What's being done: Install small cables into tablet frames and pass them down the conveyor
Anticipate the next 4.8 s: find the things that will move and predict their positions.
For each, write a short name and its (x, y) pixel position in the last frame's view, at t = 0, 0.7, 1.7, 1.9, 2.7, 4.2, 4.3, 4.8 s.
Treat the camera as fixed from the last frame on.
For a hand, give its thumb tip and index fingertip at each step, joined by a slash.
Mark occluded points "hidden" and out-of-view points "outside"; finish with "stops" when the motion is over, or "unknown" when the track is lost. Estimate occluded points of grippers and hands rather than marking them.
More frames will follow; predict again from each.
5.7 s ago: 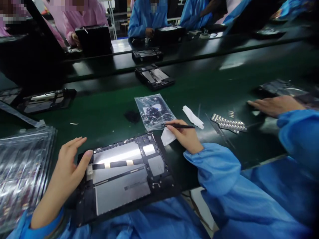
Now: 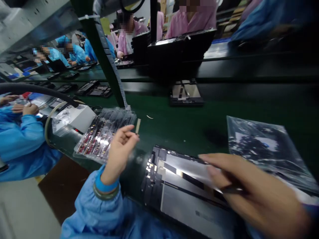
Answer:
black tweezers: hidden (196, 168) (201, 170) (188, 183) (221, 174) hidden hidden hidden
black tablet frame with silver panels: (192, 193) (192, 193) (192, 193) (192, 193) (192, 193) (208, 190) stops
small black flex cable: (138, 127) (186, 148) (182, 149) (180, 156) hidden hidden hidden (211, 167)
left hand: (135, 136)/(131, 128) (186, 156)/(181, 153) (182, 150)/(179, 146) (179, 152)/(180, 151) (173, 162)/(180, 150) (192, 172)/(200, 165) (192, 171)/(199, 165) (191, 167)/(200, 161)

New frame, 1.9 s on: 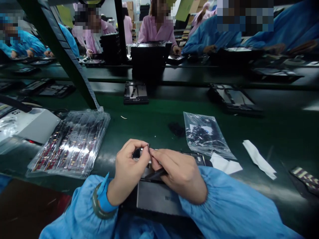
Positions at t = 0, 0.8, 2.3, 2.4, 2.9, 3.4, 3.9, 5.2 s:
black tweezers: (156, 175) (180, 160) hidden hidden hidden (242, 191) (234, 199) hidden
black tablet frame with silver panels: (160, 189) (160, 189) (170, 178) (170, 178) (170, 179) (164, 155) (134, 133) hidden
black foam sheet: hidden hidden hidden hidden (169, 214) (177, 209) (172, 199) hidden
small black flex cable: (149, 151) hidden hidden hidden (174, 156) (156, 129) hidden hidden
left hand: (147, 148)/(149, 147) (145, 158)/(151, 146) (161, 164)/(166, 156) (161, 163)/(166, 156) (160, 160)/(166, 153) (148, 129)/(142, 136) (162, 160)/(148, 165) (106, 135)/(105, 127)
right hand: (155, 157)/(147, 155) (185, 154)/(173, 150) (189, 163)/(177, 158) (189, 163)/(177, 158) (213, 174)/(199, 163) (215, 180)/(215, 187) (210, 192)/(198, 187) unknown

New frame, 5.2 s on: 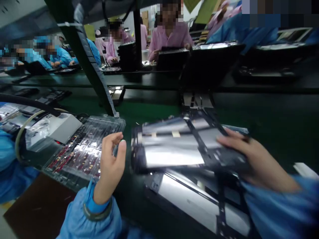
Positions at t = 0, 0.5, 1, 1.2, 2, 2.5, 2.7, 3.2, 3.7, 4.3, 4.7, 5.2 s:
black tweezers: hidden hidden hidden hidden outside (288, 180) (289, 180) (285, 177) (289, 182) (265, 187) (264, 190) (268, 190)
black tablet frame with silver panels: (197, 101) (185, 100) (184, 108) (183, 113) (189, 190) (191, 193) (191, 192) (196, 192) stops
clear plastic bag of small parts: (237, 131) (237, 131) (237, 131) (237, 131) (237, 131) (237, 131) (237, 131) (237, 131) (261, 148) (246, 145) outside (298, 154)
left hand: (126, 143)/(124, 135) (129, 146)/(133, 147) (143, 143)/(142, 139) (146, 140)/(148, 137) (159, 144)/(151, 135) (164, 149)/(160, 145) (165, 152)/(158, 146) (196, 145)/(186, 134) (247, 134)/(234, 127) (212, 122)/(213, 122) (281, 110)/(279, 112) (280, 143)/(283, 134)

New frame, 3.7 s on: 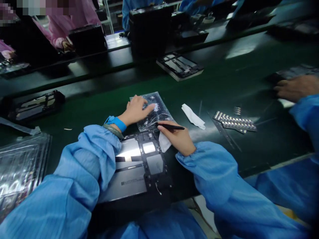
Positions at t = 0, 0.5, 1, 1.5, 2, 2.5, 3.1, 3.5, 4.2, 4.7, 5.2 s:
black tweezers: (171, 127) (166, 136) (166, 138) (167, 138) (200, 130) (186, 125) (184, 126) (185, 127) (182, 127) (158, 134) (133, 135)
clear plastic bag of small parts: (152, 112) (152, 112) (161, 103) (158, 112) (154, 110) (153, 109) (153, 110) (152, 110) (154, 111) (150, 110) (150, 110)
left hand: (149, 103)/(144, 99) (133, 100)/(134, 100) (143, 80)/(142, 82) (157, 104)/(158, 96) (163, 124)/(163, 124) (163, 122)/(162, 124) (163, 123)/(163, 124) (162, 130)/(160, 123) (161, 128)/(159, 125) (146, 160)/(140, 155) (102, 171)/(104, 165)
right hand: (160, 127)/(158, 124) (169, 136)/(160, 131) (170, 136)/(162, 131) (171, 136)/(161, 131) (188, 124)/(177, 123) (170, 126)/(174, 124) (169, 125)/(174, 125) (169, 126)/(174, 127) (168, 127)/(172, 127) (145, 136)/(152, 137) (116, 139)/(128, 139)

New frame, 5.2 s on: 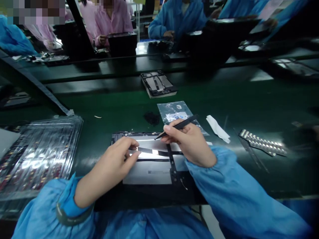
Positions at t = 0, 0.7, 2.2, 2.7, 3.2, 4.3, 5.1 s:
black tweezers: (177, 127) (165, 119) hidden hidden (150, 142) (145, 155) (125, 170)
small black flex cable: hidden hidden hidden (13, 160) (43, 140) (111, 137) (109, 156)
left hand: (139, 153)/(140, 150) (86, 155)/(89, 150) (15, 172)/(17, 172) (12, 165)/(16, 158) (38, 144)/(42, 145) (115, 145)/(116, 146) (114, 147)/(117, 146)
right hand: (162, 127)/(167, 131) (148, 122)/(155, 124) unknown

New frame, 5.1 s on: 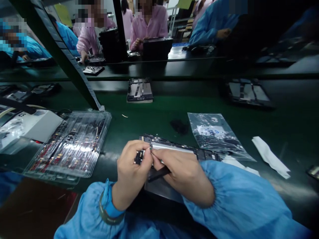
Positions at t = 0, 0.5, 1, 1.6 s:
black tweezers: (159, 174) (200, 151) (180, 164) hidden
right hand: (155, 155)/(150, 159) (197, 145)/(189, 139) (191, 154)/(180, 148) (199, 157)/(186, 152)

